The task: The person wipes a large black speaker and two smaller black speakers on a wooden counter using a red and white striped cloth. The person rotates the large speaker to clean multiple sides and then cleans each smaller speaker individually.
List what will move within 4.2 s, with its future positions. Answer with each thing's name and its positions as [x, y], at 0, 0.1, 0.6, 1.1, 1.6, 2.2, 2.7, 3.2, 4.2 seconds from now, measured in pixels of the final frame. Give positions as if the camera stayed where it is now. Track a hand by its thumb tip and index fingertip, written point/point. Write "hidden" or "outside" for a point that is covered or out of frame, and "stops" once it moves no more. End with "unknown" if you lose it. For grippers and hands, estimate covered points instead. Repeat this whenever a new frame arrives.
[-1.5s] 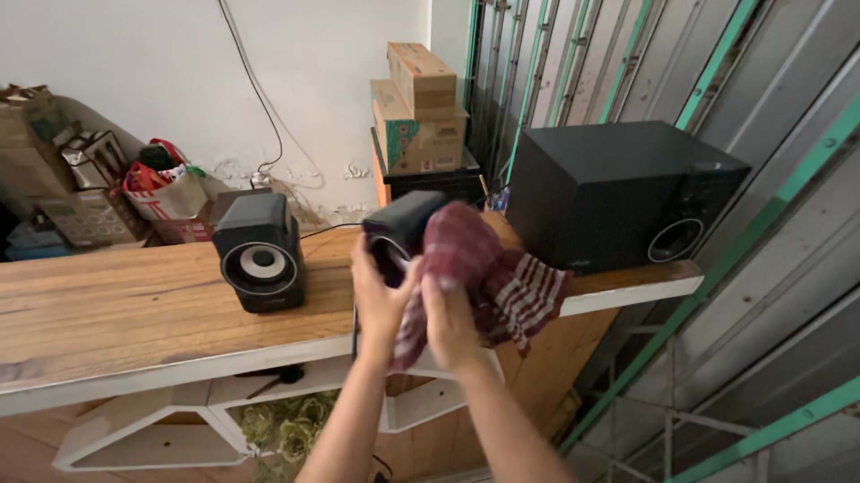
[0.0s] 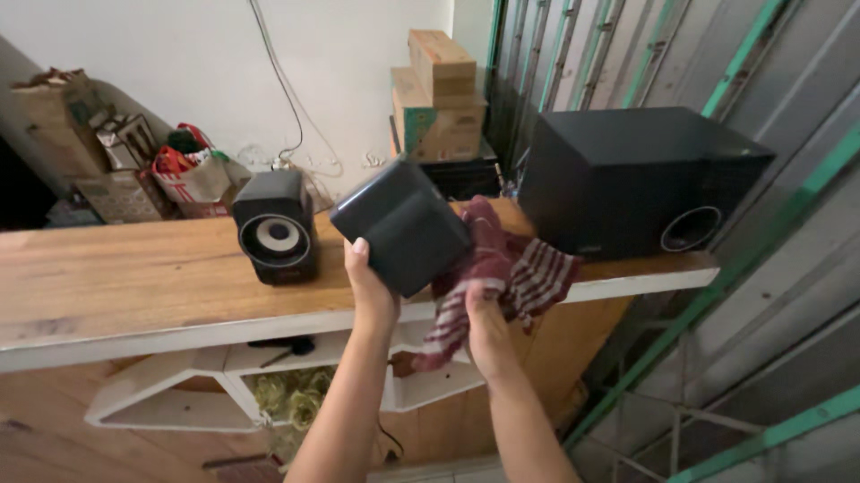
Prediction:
small black speaker: [402, 225] [400, 226] [406, 145] outside [399, 197] [425, 239] [440, 248] [421, 236] [455, 262]
red and white striped cloth: [497, 275] [498, 268] [506, 246] [510, 260] [501, 276] [520, 277] [518, 250] [501, 270] [509, 284]
left hand: [359, 241]/[358, 208] [359, 235]/[371, 210] [418, 146]/[363, 138] outside [351, 204]/[366, 181] [401, 266]/[375, 221] [450, 276]/[392, 223] [434, 278]/[371, 226] [445, 299]/[394, 232]
right hand: [482, 286]/[462, 279] [462, 264]/[450, 271] [519, 224]/[511, 223] [548, 248]/[545, 230] [522, 271]/[476, 289] [460, 286]/[491, 254] [482, 279]/[494, 226] [458, 300]/[468, 254] [540, 245]/[495, 219]

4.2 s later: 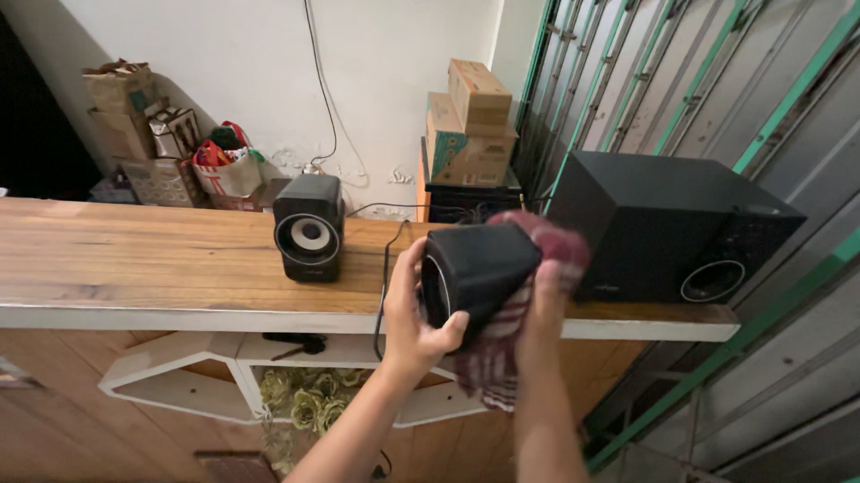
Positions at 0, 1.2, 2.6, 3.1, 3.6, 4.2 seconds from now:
small black speaker: [477, 275] [450, 258] [445, 272] [453, 253] [462, 247] [473, 256]
red and white striped cloth: [527, 302] [550, 368] [481, 280] [494, 335] [521, 300] [566, 346]
left hand: [464, 309]/[420, 240] [462, 297]/[407, 239] [466, 307]/[439, 233] [472, 292]/[410, 232] [448, 269]/[449, 227] [471, 250]/[476, 220]
right hand: [561, 267]/[519, 238] [611, 360]/[594, 350] [466, 240]/[472, 244] [504, 322]/[509, 295] [577, 261]/[568, 250] [544, 318]/[549, 300]

